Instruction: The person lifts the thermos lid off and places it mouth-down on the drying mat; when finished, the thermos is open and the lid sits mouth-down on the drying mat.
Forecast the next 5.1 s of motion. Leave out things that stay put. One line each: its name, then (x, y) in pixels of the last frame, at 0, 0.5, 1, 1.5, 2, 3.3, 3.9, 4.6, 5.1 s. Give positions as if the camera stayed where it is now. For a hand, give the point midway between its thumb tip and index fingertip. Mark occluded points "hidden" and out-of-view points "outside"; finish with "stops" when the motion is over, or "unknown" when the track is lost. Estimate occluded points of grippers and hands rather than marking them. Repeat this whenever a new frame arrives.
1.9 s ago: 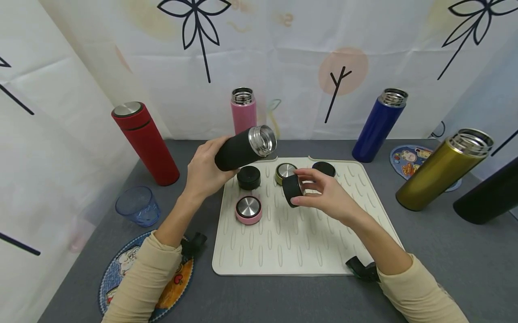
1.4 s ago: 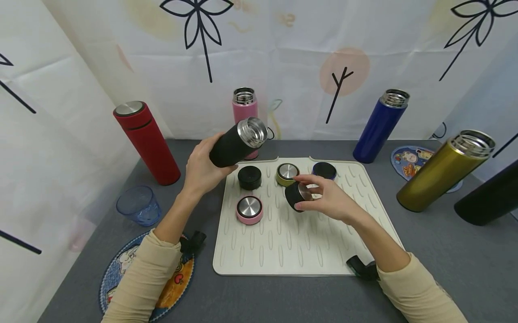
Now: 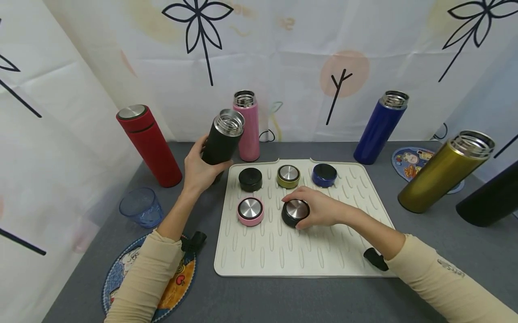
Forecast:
black thermos body: (220, 143) (217, 143) (212, 135) (210, 131) stops
left hand: (220, 148) (216, 144) (211, 135) (208, 131) (206, 129) (205, 144) (202, 150) (174, 141) (140, 137)
right hand: (289, 215) (290, 217) (289, 217) (289, 217) (289, 217) (287, 217) (289, 207) (300, 193) (307, 189)

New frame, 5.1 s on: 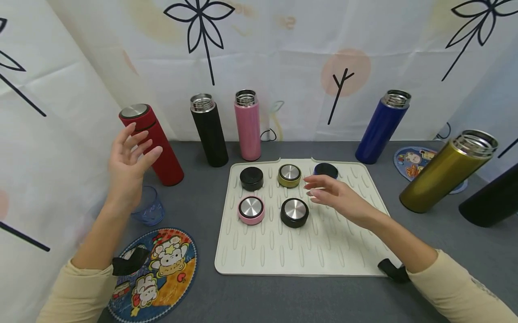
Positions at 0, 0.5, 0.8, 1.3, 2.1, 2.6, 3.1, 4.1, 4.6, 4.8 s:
red thermos body: (159, 151) (159, 151) (159, 151) (154, 151) (154, 152) (145, 139) (155, 137) (226, 183) (234, 194) (235, 196)
red lid with steel top: (137, 115) (137, 115) (137, 115) (136, 116) (137, 116) (124, 106) (139, 108) (256, 178) (279, 195) (283, 197)
left hand: (142, 136) (124, 136) (128, 133) (143, 131) (150, 134) (142, 123) (158, 124) (238, 182) (256, 195) (261, 197)
right hand: (308, 188) (306, 188) (304, 188) (302, 191) (299, 194) (301, 195) (299, 199) (299, 202) (294, 192) (286, 192)

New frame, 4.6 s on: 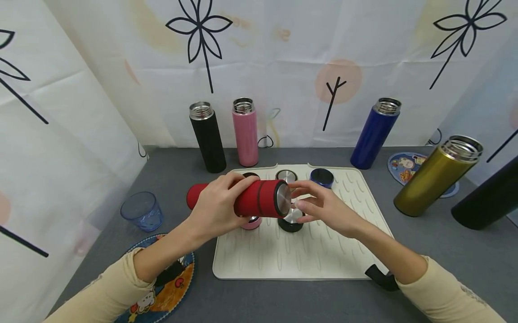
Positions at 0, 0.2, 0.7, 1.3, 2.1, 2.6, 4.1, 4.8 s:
red thermos body: (232, 197) (233, 199) (234, 195) (243, 192) (243, 194) (242, 194) (239, 193) (245, 186)
red lid with steel top: (276, 198) (280, 200) (288, 200) (299, 199) (298, 200) (298, 196) (299, 193) (309, 188)
left hand: (254, 199) (258, 201) (261, 198) (252, 195) (252, 198) (251, 195) (246, 195) (241, 187)
right hand: (290, 196) (283, 196) (284, 195) (294, 196) (293, 207) (294, 194) (295, 192) (306, 187)

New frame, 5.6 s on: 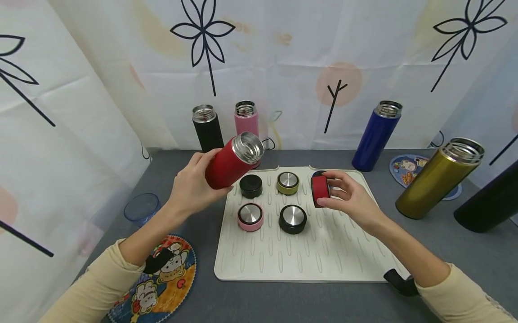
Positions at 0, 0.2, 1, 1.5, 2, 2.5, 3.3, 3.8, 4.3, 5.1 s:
red thermos body: (229, 164) (228, 164) (212, 161) (195, 156) (186, 151) (183, 147) (178, 147) (173, 148) (172, 148) (170, 145)
red lid with steel top: (321, 190) (322, 193) (328, 208) (331, 213) stops
left hand: (223, 171) (222, 170) (210, 162) (194, 153) (183, 147) (180, 142) (175, 143) (169, 145) (169, 145) (186, 145)
right hand: (321, 187) (322, 189) (324, 206) (325, 214) (325, 216) stops

